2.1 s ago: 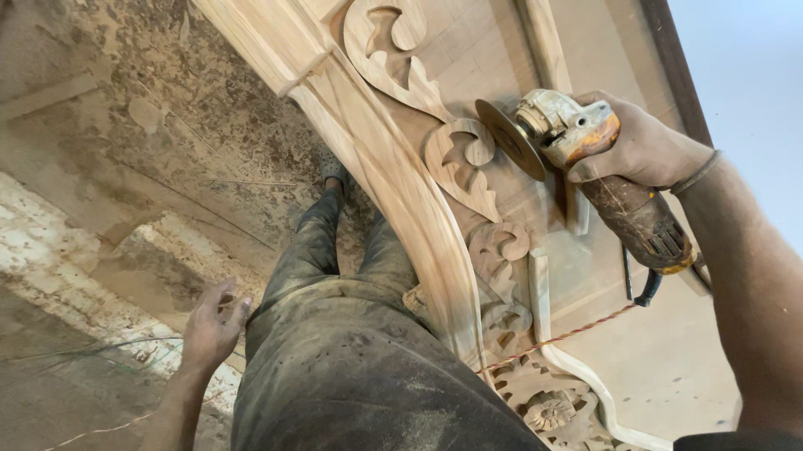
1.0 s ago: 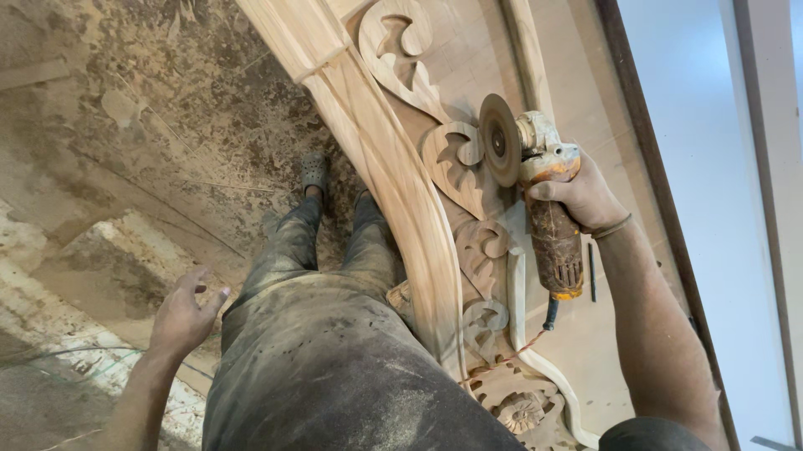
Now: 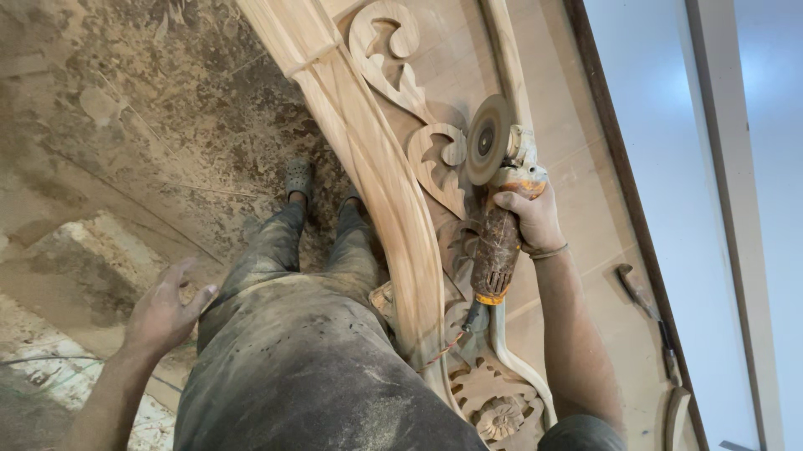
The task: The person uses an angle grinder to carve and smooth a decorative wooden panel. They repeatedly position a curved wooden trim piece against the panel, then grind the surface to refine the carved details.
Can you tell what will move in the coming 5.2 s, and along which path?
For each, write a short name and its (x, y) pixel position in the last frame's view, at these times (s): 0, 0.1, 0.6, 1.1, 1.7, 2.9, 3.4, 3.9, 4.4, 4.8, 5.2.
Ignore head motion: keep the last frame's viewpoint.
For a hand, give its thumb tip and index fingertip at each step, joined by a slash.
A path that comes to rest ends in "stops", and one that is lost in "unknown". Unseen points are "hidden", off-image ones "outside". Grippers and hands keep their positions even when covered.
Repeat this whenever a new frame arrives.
angle grinder with sanding disc: (506, 207) (509, 208) (531, 196) (535, 181) (536, 180) (524, 200) (524, 278) outside outside (617, 371) (617, 361)
left hand: (217, 284)/(193, 253) (215, 284)/(194, 254) (209, 296)/(188, 273) (220, 285)/(198, 261) (221, 285)/(200, 264) (218, 282)/(194, 259) (399, 354)/(441, 319) outside outside/(514, 446) outside/(557, 419) (485, 259)/(494, 240)
right hand: (499, 198)/(498, 174) (506, 197)/(503, 171) (519, 187)/(512, 152) (513, 181)/(500, 126) (513, 184)/(502, 130) (503, 191)/(507, 139) (540, 279)/(538, 249) outside/(490, 435) outside/(551, 431) (594, 372)/(601, 363) (596, 361)/(617, 354)

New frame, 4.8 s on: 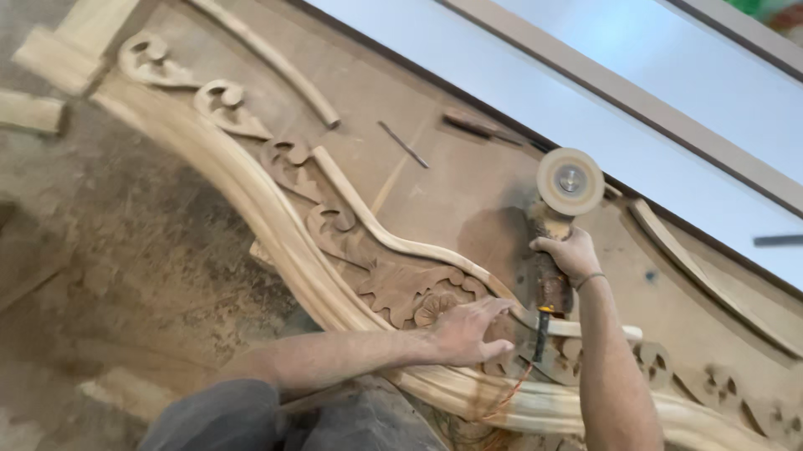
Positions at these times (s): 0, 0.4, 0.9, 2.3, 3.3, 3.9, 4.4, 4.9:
gently curved wooden trim strip: (270, 53) (270, 53) (259, 74) (251, 104) (236, 90) (232, 85) (236, 87) (237, 89)
left hand: (504, 343)/(505, 296) (312, 171)/(317, 156) (300, 117)/(307, 106) (301, 156)/(306, 130) (259, 117)/(264, 99) (320, 183)/(332, 168) stops
right hand: (532, 243)/(540, 234) (534, 236)/(553, 220) (421, 248)/(446, 241) (335, 191)/(348, 180) (329, 188)/(344, 178) (473, 301)/(494, 286) (478, 301)/(479, 287) (479, 303)/(483, 286)

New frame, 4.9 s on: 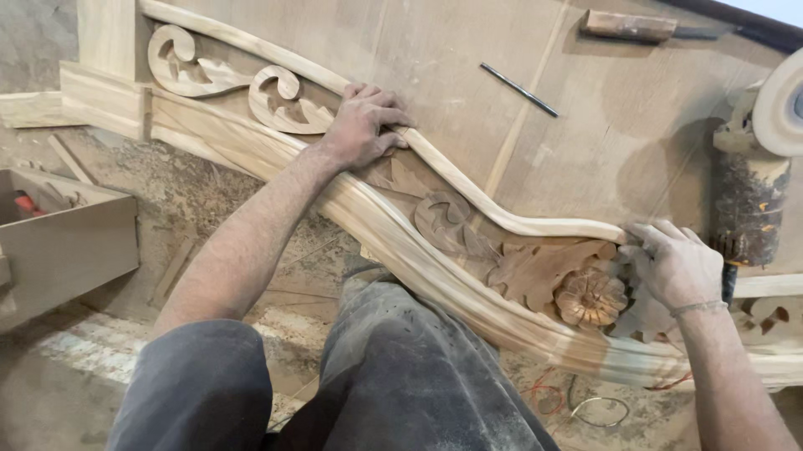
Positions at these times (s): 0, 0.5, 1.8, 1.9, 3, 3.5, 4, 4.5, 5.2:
gently curved wooden trim strip: (276, 54) (296, 67) (280, 58) (275, 52) (273, 52) (261, 52) (249, 46) (237, 43) (245, 39)
left hand: (411, 147)/(414, 125) (405, 149)/(409, 128) (400, 136)/(399, 98) (402, 135)/(393, 91) (406, 125)/(399, 92) (377, 99)/(369, 69) (375, 98)/(372, 70) (366, 105)/(361, 59) (340, 82)/(325, 44)
right hand: (627, 250)/(630, 227) (626, 251)/(631, 231) (621, 243)/(626, 222) (623, 242)/(629, 220) (522, 199)/(536, 162) (385, 135)/(395, 107) (398, 135)/(408, 114) (394, 133)/(407, 110) (408, 132)/(425, 111)

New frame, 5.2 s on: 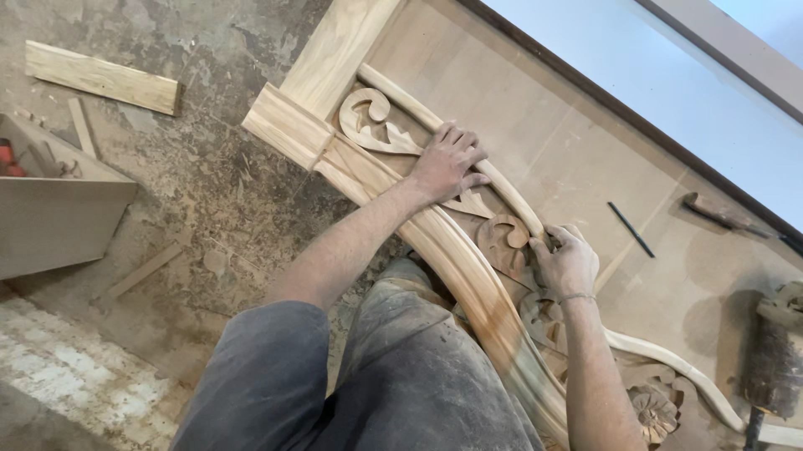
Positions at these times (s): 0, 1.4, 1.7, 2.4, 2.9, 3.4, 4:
angle grinder with sanding disc: (778, 345) (778, 345) (778, 345) (778, 345) (778, 345) (778, 345) outside
gently curved wooden trim strip: (442, 129) (479, 161) (476, 160) (461, 155) (464, 158) (469, 154) (469, 154)
left hand: (497, 182)/(491, 150) (534, 256)/(544, 235) (522, 249)/(538, 233) (514, 244)/(527, 225) (512, 227)/(515, 213) (502, 226)/(504, 206) (582, 403)/(591, 384)
right hand: (528, 234)/(543, 222) (676, 381)/(679, 365) (670, 382)/(672, 369) (669, 380)/(669, 359) (682, 398)/(679, 378) (744, 400)/(774, 399) (768, 344)/(787, 337)

